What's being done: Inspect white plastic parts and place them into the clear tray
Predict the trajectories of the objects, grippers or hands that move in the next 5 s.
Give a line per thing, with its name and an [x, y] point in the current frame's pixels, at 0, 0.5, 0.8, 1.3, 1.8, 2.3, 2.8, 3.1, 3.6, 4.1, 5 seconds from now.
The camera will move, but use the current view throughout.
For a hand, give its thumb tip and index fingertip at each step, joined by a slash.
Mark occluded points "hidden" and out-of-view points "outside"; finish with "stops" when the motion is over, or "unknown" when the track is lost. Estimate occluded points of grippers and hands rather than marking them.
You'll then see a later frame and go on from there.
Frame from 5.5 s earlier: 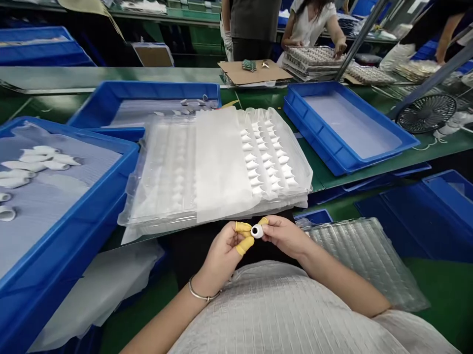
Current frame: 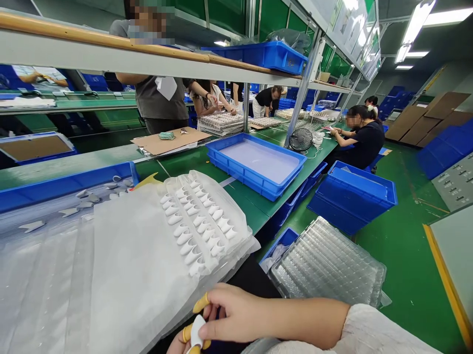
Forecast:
white plastic part: [197, 330] [202, 333] [206, 314] [206, 319] [210, 326] [210, 331] [204, 332] [204, 330] [207, 327] [206, 325] [212, 325]
right hand: [197, 351]/[203, 322] [197, 345]/[207, 325] [204, 315]/[213, 308] [210, 312]/[216, 315] [199, 347]/[218, 326] [211, 299]/[218, 313] [211, 335]/[202, 318] [209, 335]/[202, 320] [210, 307]/[213, 311] [209, 317]/[217, 326] [216, 304]/[217, 297]

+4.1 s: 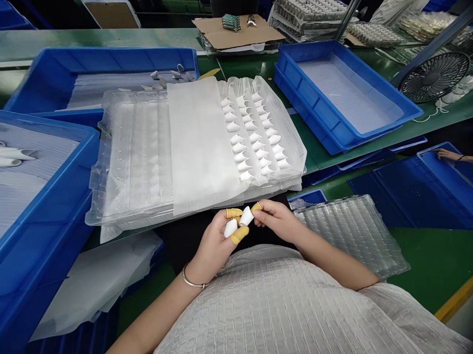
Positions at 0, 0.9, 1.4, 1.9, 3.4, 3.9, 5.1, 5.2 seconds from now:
left hand: [246, 226]/[241, 214] [249, 228]/[245, 220] [249, 232]/[246, 226] [250, 232]/[246, 226] [249, 232]/[246, 224] [247, 229]/[246, 222] stops
right hand: [252, 213]/[255, 221] [257, 208]/[257, 204] [258, 204]/[258, 207] [249, 217]/[256, 220] [258, 204]/[256, 205] [248, 218]/[254, 215] [251, 212]/[252, 211] [245, 223]/[252, 216]

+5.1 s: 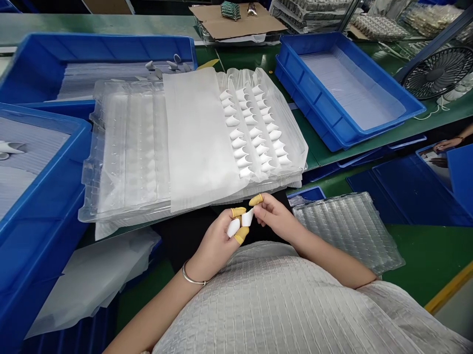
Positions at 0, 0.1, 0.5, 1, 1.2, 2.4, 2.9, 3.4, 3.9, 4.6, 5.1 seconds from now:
left hand: [245, 227]/[246, 215] [246, 227]/[246, 218] [246, 230]/[247, 218] [246, 227]/[244, 213] [248, 227]/[245, 220] [245, 225]/[239, 228] [245, 227]/[243, 224] stops
right hand: [250, 209]/[251, 209] [245, 220]/[252, 213] [256, 202]/[258, 208] [252, 222]/[249, 209] [252, 221]/[249, 210] [247, 217]/[255, 215] [259, 199]/[258, 210] [253, 224]/[249, 212] [252, 220]/[250, 217] [257, 202]/[256, 219] [245, 222]/[248, 212]

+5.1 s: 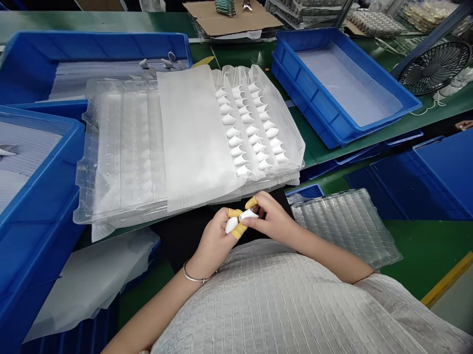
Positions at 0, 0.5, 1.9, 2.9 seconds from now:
right hand: [244, 220]/[247, 210] [249, 218]/[246, 211] [250, 225]/[246, 211] [246, 230]/[244, 219]

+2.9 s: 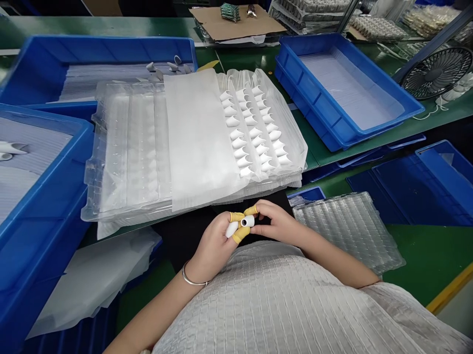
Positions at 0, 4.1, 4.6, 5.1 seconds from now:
white plastic part: [248, 221] [187, 235] [234, 225] [254, 202]
left hand: [247, 225]/[243, 224] [199, 236]/[199, 204] unknown
right hand: [248, 230]/[246, 220] [220, 184]/[217, 187] [233, 226]/[246, 223] [257, 195]/[260, 204]

